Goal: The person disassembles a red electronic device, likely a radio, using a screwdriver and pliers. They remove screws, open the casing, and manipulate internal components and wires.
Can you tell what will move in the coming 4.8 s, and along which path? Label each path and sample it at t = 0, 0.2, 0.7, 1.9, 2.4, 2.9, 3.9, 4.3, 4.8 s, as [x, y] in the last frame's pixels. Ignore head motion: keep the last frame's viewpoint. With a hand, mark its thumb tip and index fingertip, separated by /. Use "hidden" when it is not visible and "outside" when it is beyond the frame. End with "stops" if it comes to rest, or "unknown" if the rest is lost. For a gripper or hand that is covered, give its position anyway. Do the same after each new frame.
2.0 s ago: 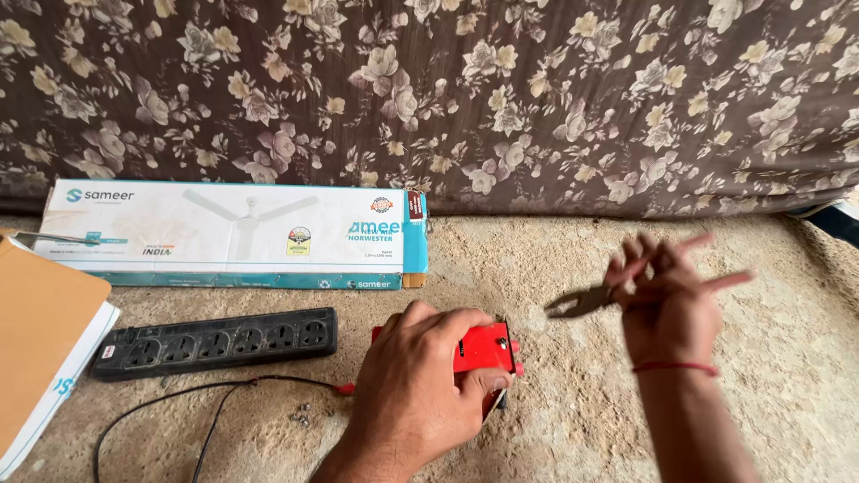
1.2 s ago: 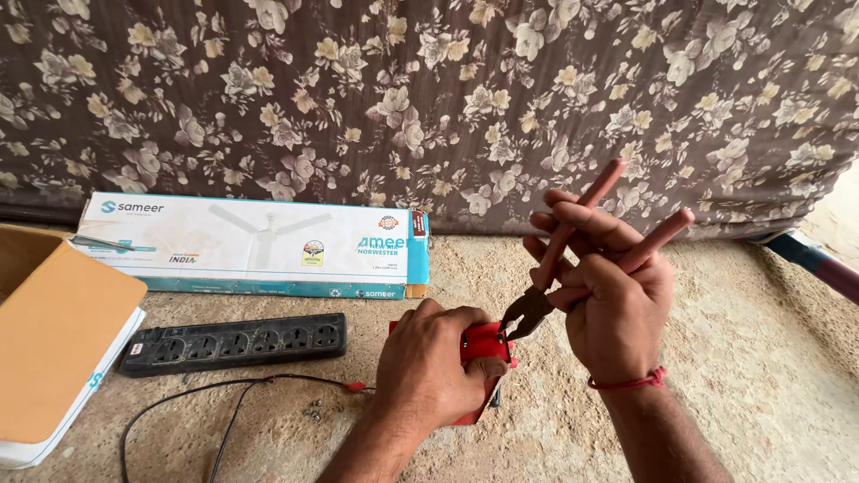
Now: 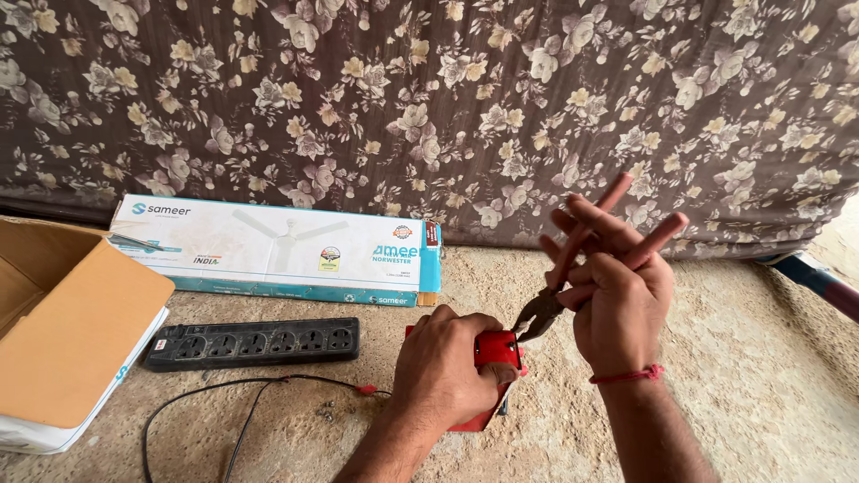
red-handled pliers: [580, 272] [563, 271] [531, 273] [512, 277] [559, 297] [521, 272] [555, 290] [611, 333] [580, 375]
right hand: [590, 267]/[577, 209] [577, 263]/[557, 210] [549, 267]/[522, 226] [552, 281]/[521, 231] [593, 281]/[595, 234] [565, 282]/[534, 229] [591, 264]/[587, 222] [681, 303]/[659, 290] [585, 335]/[591, 334]

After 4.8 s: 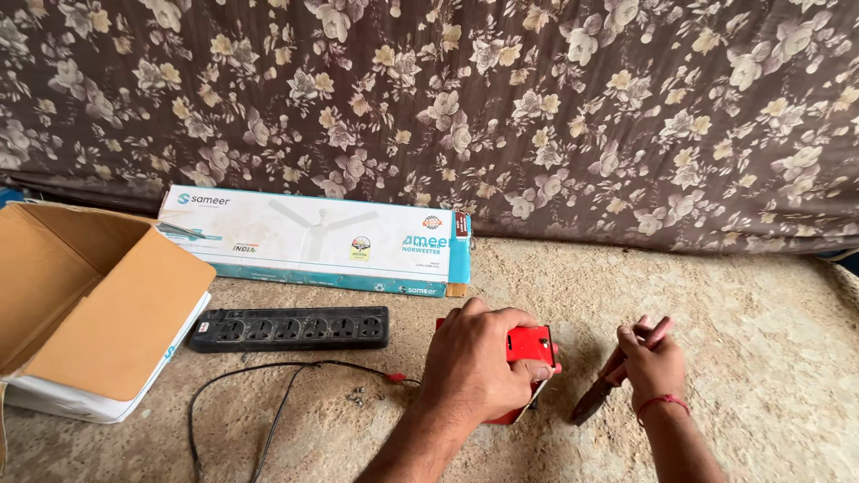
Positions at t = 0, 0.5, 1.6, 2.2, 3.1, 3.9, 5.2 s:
red-handled pliers: [617, 368] [580, 357] stops
black-handled screwdriver: [533, 402] [540, 398] [723, 281] [654, 308] [627, 311] [651, 346] [645, 365]
left hand: [549, 378]/[530, 327] [548, 375]/[526, 326] [527, 374]/[527, 321] [528, 375]/[525, 326] [542, 377]/[526, 328] [541, 378]/[527, 327] [546, 373]/[529, 328]
right hand: [622, 326]/[629, 325] [550, 365]/[553, 330] [669, 283]/[642, 281] [604, 300]/[614, 258] [570, 301]/[596, 243] [600, 286]/[609, 253] [577, 279]/[568, 248]

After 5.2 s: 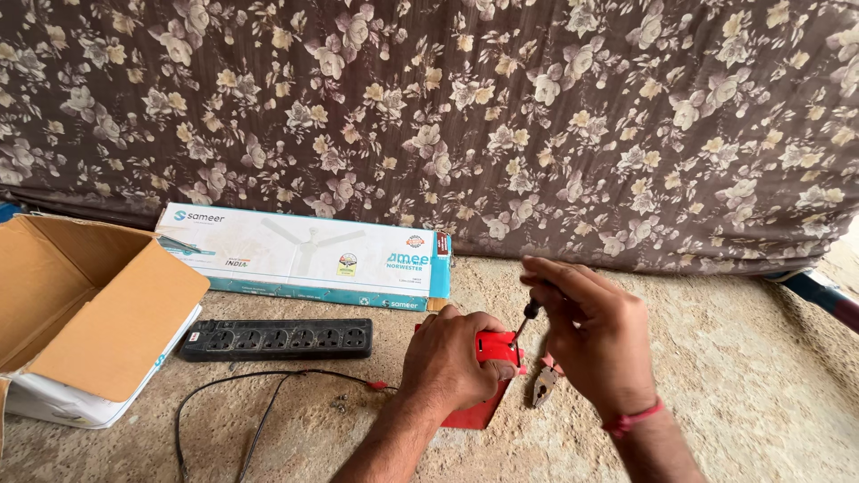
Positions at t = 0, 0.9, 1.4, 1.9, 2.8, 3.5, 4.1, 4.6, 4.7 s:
black-handled screwdriver: [532, 310] [533, 306] [521, 300] [538, 310] [509, 332] stops
right hand: [534, 287]/[527, 261] [529, 284]/[522, 264] [521, 278]/[513, 259] [539, 311]/[538, 311] [546, 332]/[550, 328] [557, 337]/[558, 311] [537, 340]/[557, 329] [538, 337]/[537, 322] [557, 343]/[542, 325]

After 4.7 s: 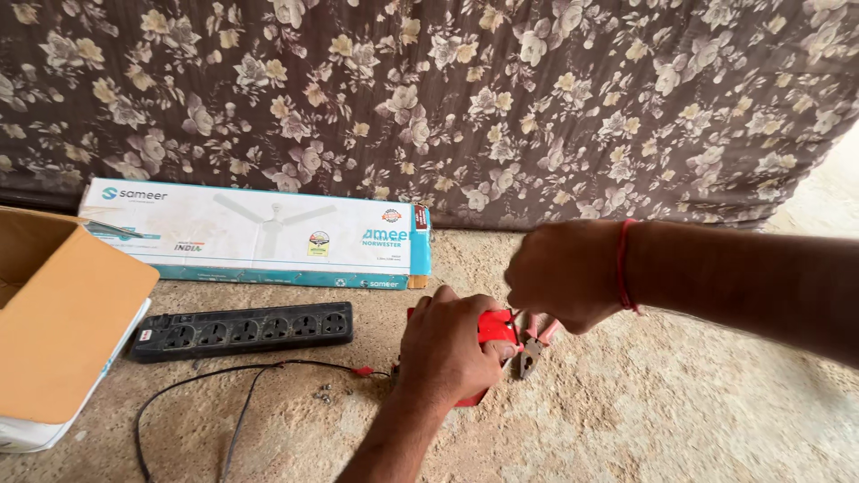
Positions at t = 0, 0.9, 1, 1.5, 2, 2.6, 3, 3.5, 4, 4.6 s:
red radio box: [471, 345] [471, 349] [473, 347] [473, 350] [463, 355] [455, 348] [444, 355] [435, 349] [403, 317] [267, 220]
black-handled screwdriver: [518, 311] [522, 314] [523, 315] [525, 316] [580, 251] [507, 346] [506, 362] [500, 342] [538, 362] [336, 333]
left hand: [505, 355]/[493, 316] [499, 356]/[492, 318] [504, 355]/[493, 315] [518, 361]/[497, 317] [435, 386]/[397, 278] [419, 369]/[414, 318] [410, 371]/[407, 326] [442, 376]/[436, 287] [385, 339]/[377, 281] [201, 250]/[159, 183]
right hand: [564, 322]/[548, 304] [535, 310]/[551, 307] [525, 309]/[546, 302] [527, 301]/[548, 316] [566, 261]/[556, 277] [466, 385]/[486, 333] [465, 388]/[478, 349] [454, 379]/[479, 328] [548, 326]/[533, 327] [301, 314]/[296, 317]

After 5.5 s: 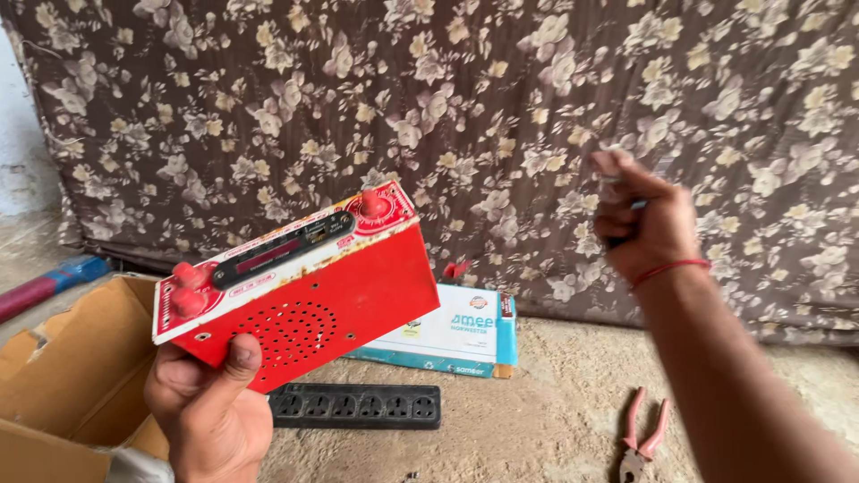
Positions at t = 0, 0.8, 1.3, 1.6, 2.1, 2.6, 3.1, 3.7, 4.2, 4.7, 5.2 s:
red radio box: [298, 291] [523, 401] [547, 423] [539, 429] [526, 447] [514, 462] [507, 463] [507, 460] [505, 467] stops
black-handled screwdriver: [617, 215] [857, 373] [638, 440] [636, 456] [615, 466] [605, 471] [603, 468] [604, 468] [602, 479] hidden hidden
thin black wire with red connector: [537, 221] [801, 371] [688, 389] stops
left hand: [253, 340]/[206, 282] [457, 430]/[449, 381] [489, 448]/[469, 395] [485, 453]/[465, 403] [477, 475]/[458, 417] outside/[454, 433] outside/[460, 441] outside/[466, 431] outside/[457, 430] outside/[464, 441] outside/[462, 433]
right hand: [623, 156]/[604, 156] [811, 361]/[826, 355] [643, 461]/[616, 394] [584, 482]/[587, 423] outside/[568, 445] outside/[566, 467] outside/[564, 459] outside/[567, 456] outside/[580, 452] outside outside/[582, 468]

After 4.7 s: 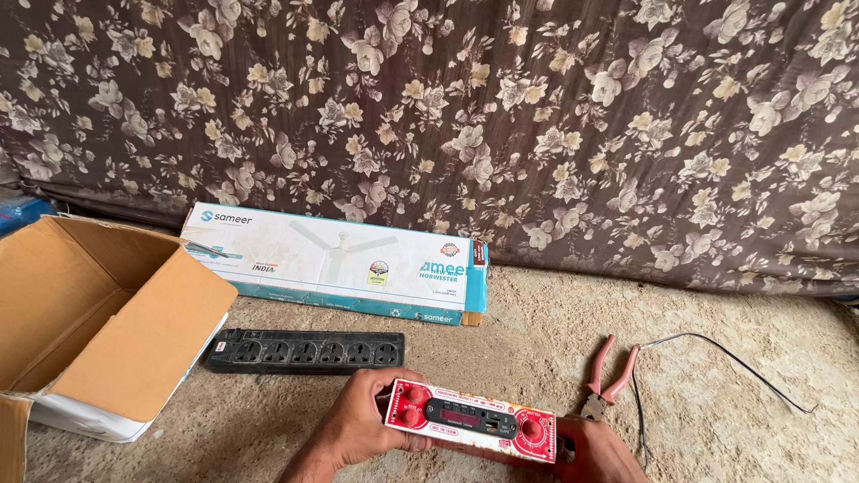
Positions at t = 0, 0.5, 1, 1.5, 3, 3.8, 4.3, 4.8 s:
black-handled screwdriver: hidden hidden hidden [587, 397] [563, 415] [558, 427] stops
small metal screw: hidden hidden hidden hidden [365, 369] [391, 371] [403, 373] hidden
left hand: [432, 452]/[428, 395] [429, 454]/[425, 388] [433, 449]/[427, 398] [426, 454]/[433, 390] [376, 374]/[376, 371] [390, 387]/[391, 368] [394, 382]/[405, 364] [400, 384]/[411, 369]
right hand: [553, 464]/[543, 435] [564, 445]/[554, 416] [552, 446]/[560, 396] [572, 389]/[566, 398] [515, 441]/[532, 399] [519, 433]/[542, 382] stops

